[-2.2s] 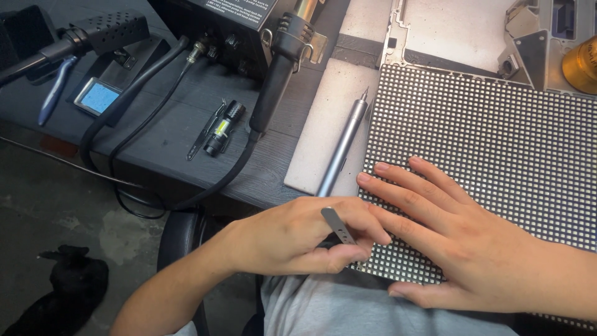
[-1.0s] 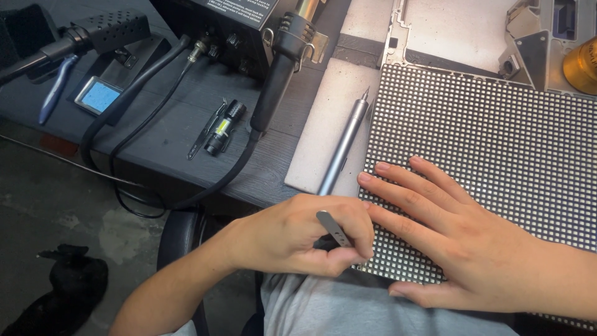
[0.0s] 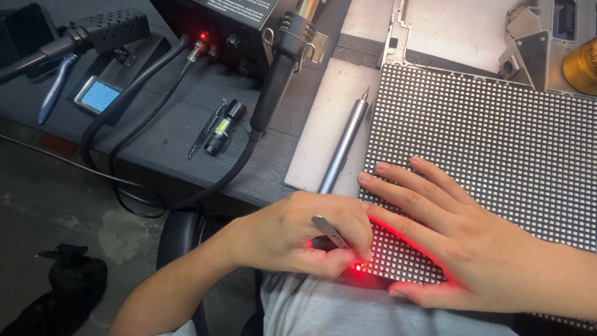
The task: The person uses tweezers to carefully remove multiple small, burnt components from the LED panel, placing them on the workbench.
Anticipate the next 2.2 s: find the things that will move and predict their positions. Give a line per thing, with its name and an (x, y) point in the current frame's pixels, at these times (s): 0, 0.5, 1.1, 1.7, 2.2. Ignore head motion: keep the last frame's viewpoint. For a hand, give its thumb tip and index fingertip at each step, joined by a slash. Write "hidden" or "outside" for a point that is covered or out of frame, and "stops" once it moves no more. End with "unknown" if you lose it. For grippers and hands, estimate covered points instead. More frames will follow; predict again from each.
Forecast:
metal tweezers: (337, 238) (316, 216) (300, 218) (319, 227) (316, 217)
square LED panel: (485, 187) (485, 187) (485, 187) (493, 174) (491, 173)
left hand: (361, 253)/(362, 257) (351, 233)/(348, 230) (336, 237)/(346, 213) (382, 274)/(358, 220) (387, 265)/(357, 210)
right hand: (388, 292)/(361, 205) (389, 294)/(360, 205) (389, 294)/(361, 208) (505, 304)/(512, 242) (579, 324)/(509, 276)

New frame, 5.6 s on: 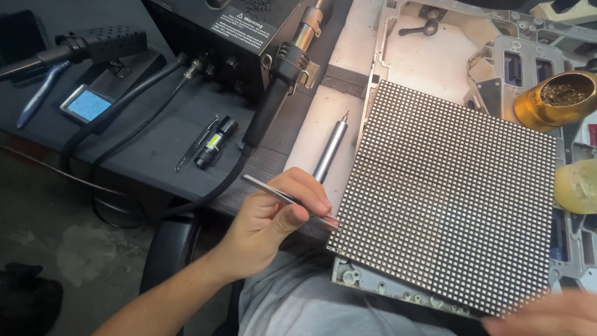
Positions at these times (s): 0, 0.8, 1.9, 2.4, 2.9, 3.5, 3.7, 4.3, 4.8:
metal tweezers: (289, 200) (305, 211) (315, 219) (314, 218) (314, 218) (313, 221) (312, 222) (317, 229) (318, 230)
left hand: (299, 212)/(320, 213) (325, 224)/(313, 211) (341, 234)/(327, 218) (341, 236)/(328, 219) (339, 236)/(328, 219) (339, 237)/(329, 221) (340, 237)/(328, 221) (343, 245)/(333, 227) (343, 247)/(333, 230)
right hand: outside/(482, 325) (383, 285)/(352, 251) (392, 281)/(362, 251) stops

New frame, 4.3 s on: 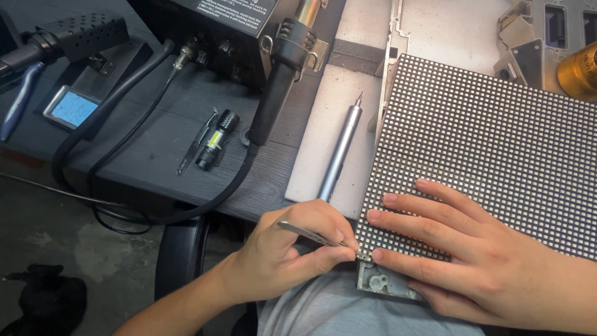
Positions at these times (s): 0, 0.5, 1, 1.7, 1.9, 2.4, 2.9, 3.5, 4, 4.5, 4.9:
metal tweezers: (317, 238) (319, 240) (323, 245) (316, 236) (311, 234) (308, 234) (319, 253) (327, 266) (329, 263) (328, 263) (324, 259)
left hand: (349, 253)/(335, 236) (349, 257)/(336, 240) (354, 260)/(344, 247) (346, 255)/(332, 234) (343, 249)/(327, 233) (342, 251)/(325, 234) (353, 266)/(338, 251) (364, 281)/(349, 266) (362, 278)/(348, 264) (363, 277)/(349, 263) (354, 271)/(341, 258)
right hand: (410, 289)/(372, 256) (411, 288)/(373, 257) (412, 287)/(374, 257) (409, 286)/(374, 255) (407, 286)/(373, 255) (406, 285)/(372, 255) (412, 297)/(374, 263) (416, 312)/(379, 271) (418, 309)/(379, 269) (422, 305)/(381, 272) (423, 303)/(379, 273)

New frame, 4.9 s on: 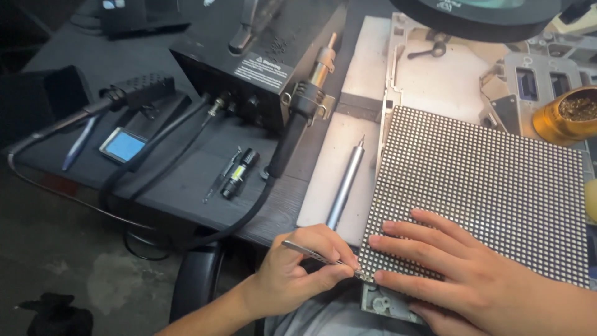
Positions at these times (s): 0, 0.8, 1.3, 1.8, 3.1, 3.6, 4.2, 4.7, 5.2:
metal tweezers: (320, 259) (313, 249) (312, 246) (316, 243) (323, 233) (321, 232) (321, 233) (318, 246) (312, 252)
left hand: (345, 270)/(334, 257) (342, 264)/(328, 248) (340, 257)/(326, 244) (339, 256)/(332, 245) (345, 247)/(335, 234) (342, 247)/(333, 235) (340, 251)/(333, 236) (341, 264)/(329, 245) (340, 267)/(325, 251)
right hand: (410, 307)/(370, 277) (402, 300)/(365, 269) (400, 300)/(365, 267) (403, 300)/(367, 269) stops

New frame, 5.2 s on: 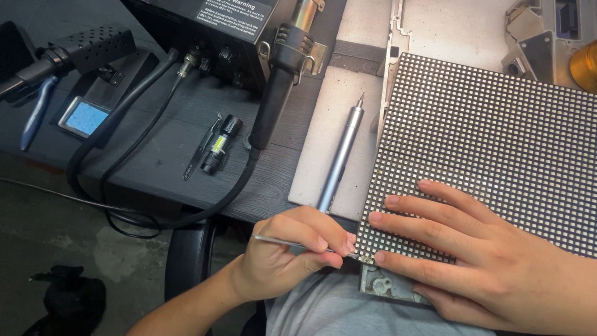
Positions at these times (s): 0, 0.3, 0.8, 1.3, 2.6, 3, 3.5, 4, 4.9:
metal tweezers: (303, 246) (299, 251) (293, 250) (301, 264) (302, 269) (290, 245) (305, 260) (307, 283) (304, 277)
left hand: (337, 262)/(318, 246) (337, 264)/(316, 253) (326, 263)/(303, 249) (337, 272)/(319, 264) (339, 269)/(323, 266) (323, 251)/(304, 244) (338, 269)/(324, 260) (340, 285)/(342, 277) (344, 274)/(327, 273)

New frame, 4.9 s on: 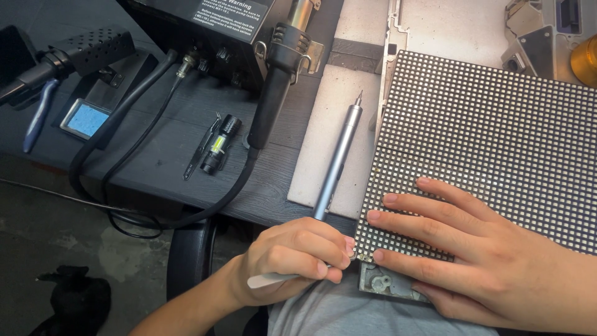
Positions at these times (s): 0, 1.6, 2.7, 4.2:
metal tweezers: (297, 274) (301, 288) (297, 276) (299, 280)
left hand: (338, 272)/(319, 270) (340, 281)/(328, 279) (336, 270)/(318, 269) (338, 275)/(323, 275)

